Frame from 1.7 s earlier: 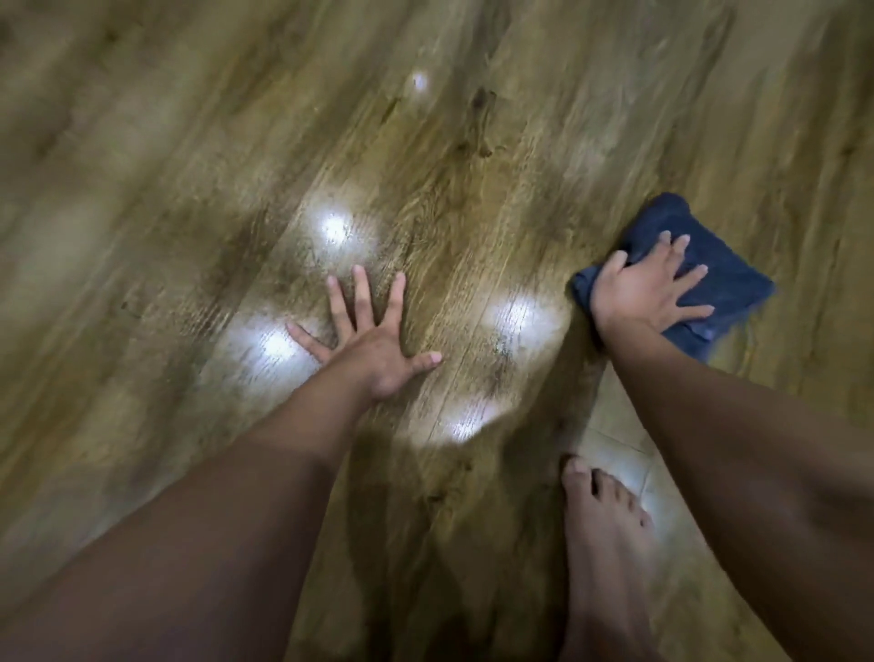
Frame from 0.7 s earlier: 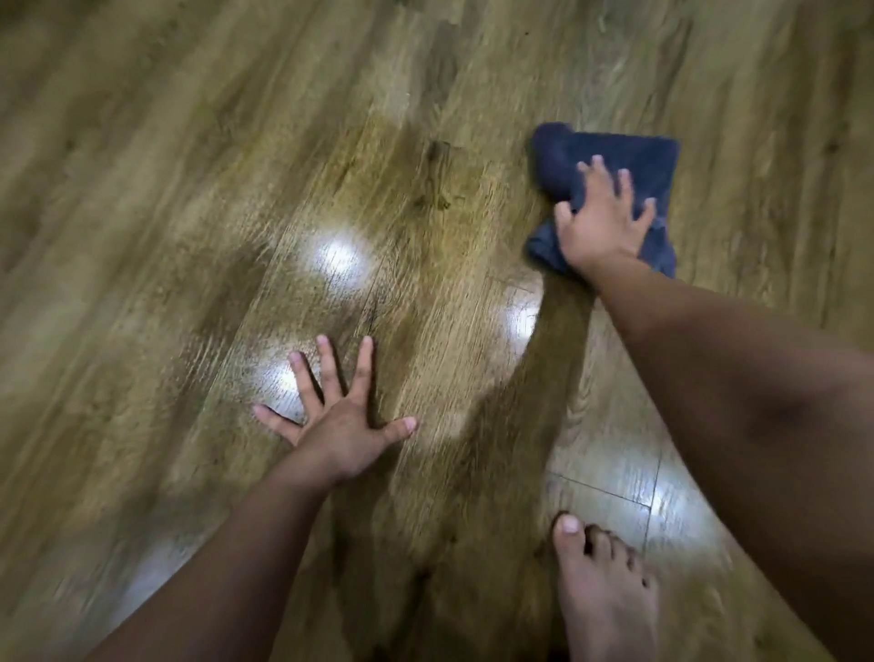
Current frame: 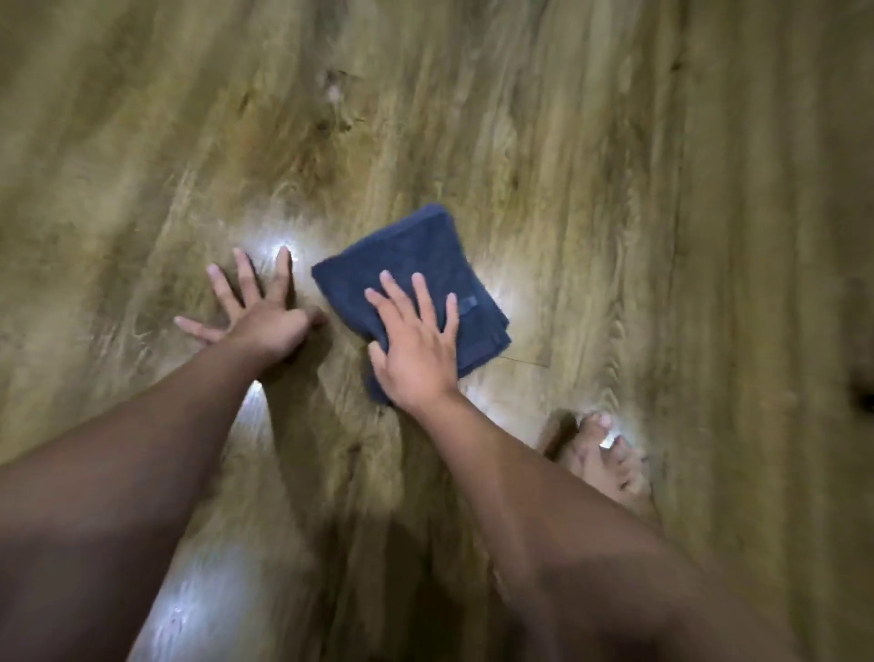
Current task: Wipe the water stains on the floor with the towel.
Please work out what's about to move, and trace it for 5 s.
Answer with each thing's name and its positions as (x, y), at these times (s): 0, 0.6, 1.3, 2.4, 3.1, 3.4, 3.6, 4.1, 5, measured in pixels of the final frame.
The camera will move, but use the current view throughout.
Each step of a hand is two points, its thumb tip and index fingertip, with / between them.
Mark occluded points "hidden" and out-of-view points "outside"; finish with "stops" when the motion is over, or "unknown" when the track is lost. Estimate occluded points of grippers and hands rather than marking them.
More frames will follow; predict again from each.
dark blue towel: (412, 293) (617, 346) (473, 535) (441, 452) (359, 277) (343, 311) (254, 469) (152, 482) (185, 536)
left hand: (326, 317)/(291, 255) (493, 444)/(458, 372) (485, 408)/(462, 373) (284, 408)/(279, 404) (165, 495)/(151, 470) (128, 496)/(114, 488) (104, 467)/(103, 460) outside (16, 610)/(16, 614)
right hand: (372, 344)/(372, 291) (589, 376)/(595, 326) (414, 649)/(410, 570) (388, 531)/(383, 470) (343, 319)/(322, 283) (313, 376)/(287, 329) (234, 569)/(184, 531) (171, 551)/(118, 533) (215, 606)/(169, 602)

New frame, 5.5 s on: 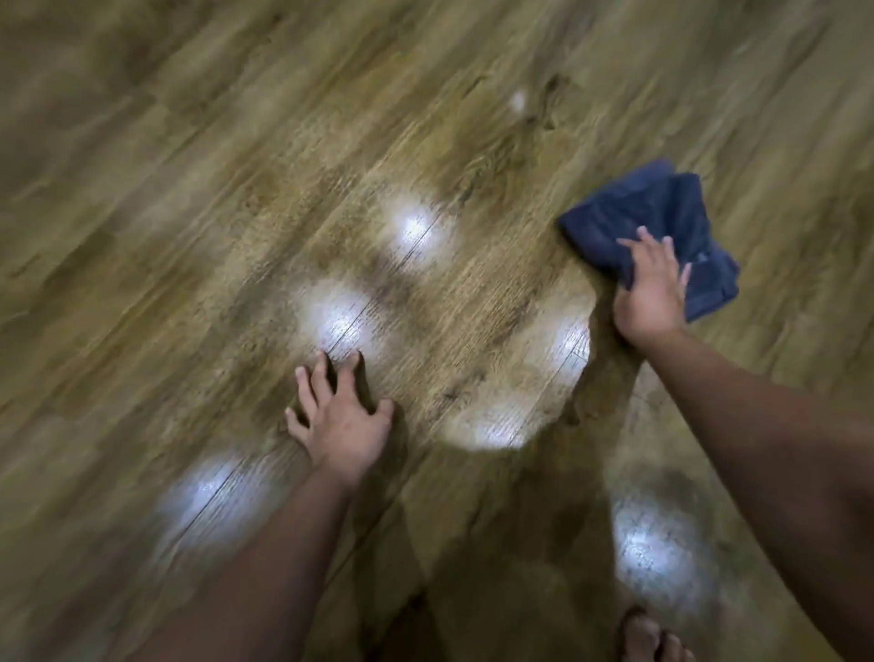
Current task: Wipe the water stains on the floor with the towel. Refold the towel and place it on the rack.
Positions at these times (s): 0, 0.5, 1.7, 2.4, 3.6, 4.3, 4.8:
dark blue towel: (653, 240) (502, 422) hidden hidden hidden hidden hidden
left hand: (386, 400)/(353, 356) (377, 382)/(367, 377) unknown
right hand: (630, 288)/(623, 244) (475, 492)/(461, 435) unknown

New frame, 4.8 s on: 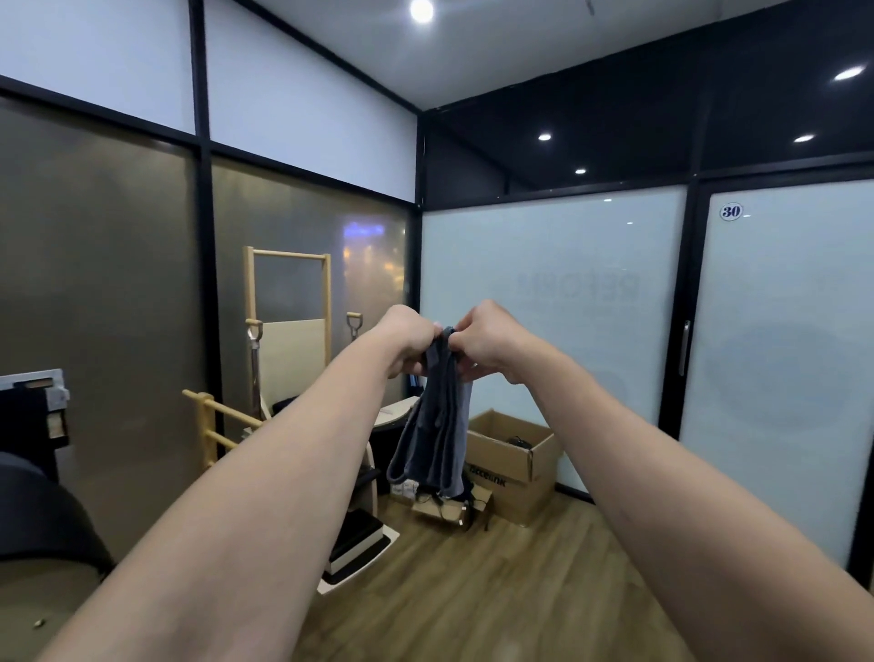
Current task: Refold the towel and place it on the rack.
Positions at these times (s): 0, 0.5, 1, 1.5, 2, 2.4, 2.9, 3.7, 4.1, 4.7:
dark blue towel: (437, 420) (417, 469) (403, 446) (468, 423) (551, 471) (665, 363) (773, 395) (813, 428) (832, 426) (870, 415)
left hand: (438, 328)/(443, 342) (413, 385)/(423, 390) (407, 358)/(429, 357) (391, 340)/(412, 333) (464, 411)/(488, 413) (601, 301)/(619, 306) (728, 363)/(727, 360) (778, 392)/(780, 396) (811, 411)/(806, 405) (840, 406)/(844, 394)
right hand: (454, 343)/(447, 359) (478, 378)/(460, 377) (472, 430)/(485, 417) (521, 351)/(539, 341) (587, 394)/(579, 373) (716, 292)/(712, 298) (817, 355)/(810, 364) (847, 415)/(852, 411) (866, 415)/(865, 410) outside

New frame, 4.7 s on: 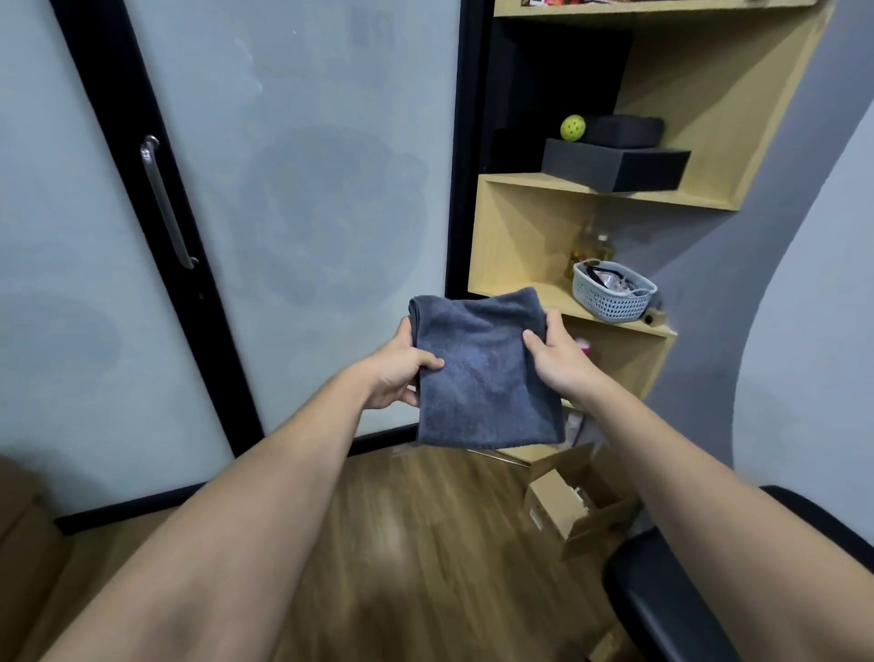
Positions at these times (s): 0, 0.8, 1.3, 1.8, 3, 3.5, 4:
dark blue towel: (486, 370) (489, 302) (528, 290) (536, 287) stops
left hand: (437, 365)/(438, 327) (460, 293)/(467, 277) (506, 286)/(508, 270) (518, 285)/(518, 271) (535, 297)/(526, 283) stops
right hand: (528, 326)/(528, 318) (509, 282)/(524, 281) (547, 278)/(550, 270) (552, 278)/(552, 274) (543, 290)/(553, 287) (544, 289)/(553, 286) (538, 290)/(546, 284)

